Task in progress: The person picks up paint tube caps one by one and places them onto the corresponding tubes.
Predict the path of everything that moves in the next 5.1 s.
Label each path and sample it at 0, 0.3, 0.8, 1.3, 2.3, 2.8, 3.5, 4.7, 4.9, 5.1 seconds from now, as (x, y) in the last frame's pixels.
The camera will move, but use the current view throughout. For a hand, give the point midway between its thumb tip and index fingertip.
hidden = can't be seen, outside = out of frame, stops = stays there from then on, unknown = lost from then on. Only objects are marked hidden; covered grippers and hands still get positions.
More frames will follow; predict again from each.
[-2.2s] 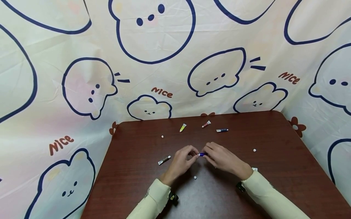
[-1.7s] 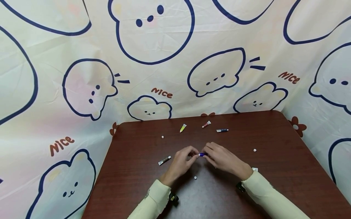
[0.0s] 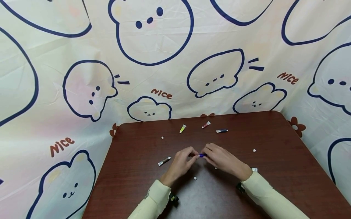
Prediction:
violet-blue paint tube: (203, 156) (202, 156) (201, 156) (202, 155) (200, 156) (198, 158) (196, 161) stops
small white cap: (199, 156) (198, 157) (198, 157) (197, 156) (196, 156) (194, 159) (192, 162) stops
left hand: (195, 156) (195, 157) (194, 158) (192, 156) (179, 151) (172, 147) (166, 142) (160, 137) stops
right hand: (200, 157) (199, 157) (199, 157) (199, 156) (198, 157) (195, 159) (193, 161) (192, 163) (192, 163) (194, 156)

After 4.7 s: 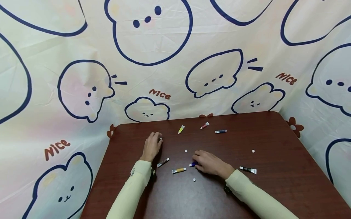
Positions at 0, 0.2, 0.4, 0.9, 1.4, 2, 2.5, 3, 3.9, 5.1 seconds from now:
small white cap: (161, 139) (161, 139) (161, 139) (161, 139) hidden hidden hidden hidden hidden (180, 155)
red paint tube: (205, 125) (205, 125) (205, 125) (205, 125) (205, 125) (204, 126) (203, 127) (203, 127) (201, 127) (201, 135)
left hand: (158, 138) (158, 138) (158, 138) (159, 138) (159, 139) (159, 141) (162, 144) (168, 148) (175, 155) (178, 156)
right hand: (191, 165) (191, 164) (193, 157) (197, 141) (198, 135) (199, 131) (199, 129) (198, 128) (198, 127) (199, 136)

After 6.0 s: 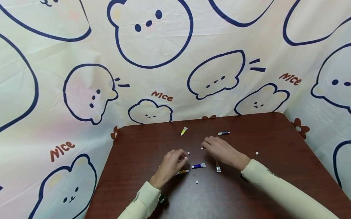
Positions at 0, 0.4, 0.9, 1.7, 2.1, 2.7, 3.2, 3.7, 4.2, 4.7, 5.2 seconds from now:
small white cap: (186, 158) (187, 158) (192, 160) (196, 162) stops
red paint tube: (203, 148) (203, 152) (203, 157) (202, 162) stops
left hand: (184, 158) (185, 160) (189, 161) (193, 164) (194, 164) (194, 162) stops
right hand: (202, 148) (200, 153) (200, 159) (198, 163) (198, 163) stops

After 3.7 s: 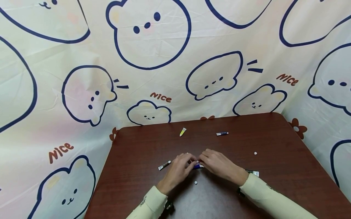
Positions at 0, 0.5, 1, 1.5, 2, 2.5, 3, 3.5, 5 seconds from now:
small white cap: (197, 162) (197, 162) (196, 161) (196, 161) (196, 161) (196, 161) (196, 161) (197, 162) (211, 152)
red paint tube: (200, 161) (200, 161) (200, 161) (200, 160) (200, 160) (200, 160) (200, 161) (200, 161) (215, 152)
left hand: (193, 162) (193, 162) (193, 161) (193, 161) (193, 161) (192, 162) (193, 162) (193, 163) (182, 157)
right hand: (195, 163) (195, 162) (195, 162) (195, 162) (195, 162) (194, 162) (194, 162) (195, 162) (211, 153)

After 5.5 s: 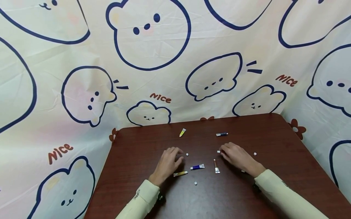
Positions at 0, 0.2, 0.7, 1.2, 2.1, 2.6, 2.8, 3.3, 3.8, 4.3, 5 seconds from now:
small white cap: (218, 151) (221, 152) (225, 153) stops
red paint tube: (222, 152) (224, 152) (228, 154) (229, 154) (232, 155) stops
left hand: (179, 156) (178, 155) (177, 152) (176, 147) (174, 139) (173, 137) (173, 135) (176, 136) stops
right hand: (217, 153) (219, 153) (223, 154) (225, 154) (233, 152) (240, 150) (243, 150) (246, 150) (248, 151) stops

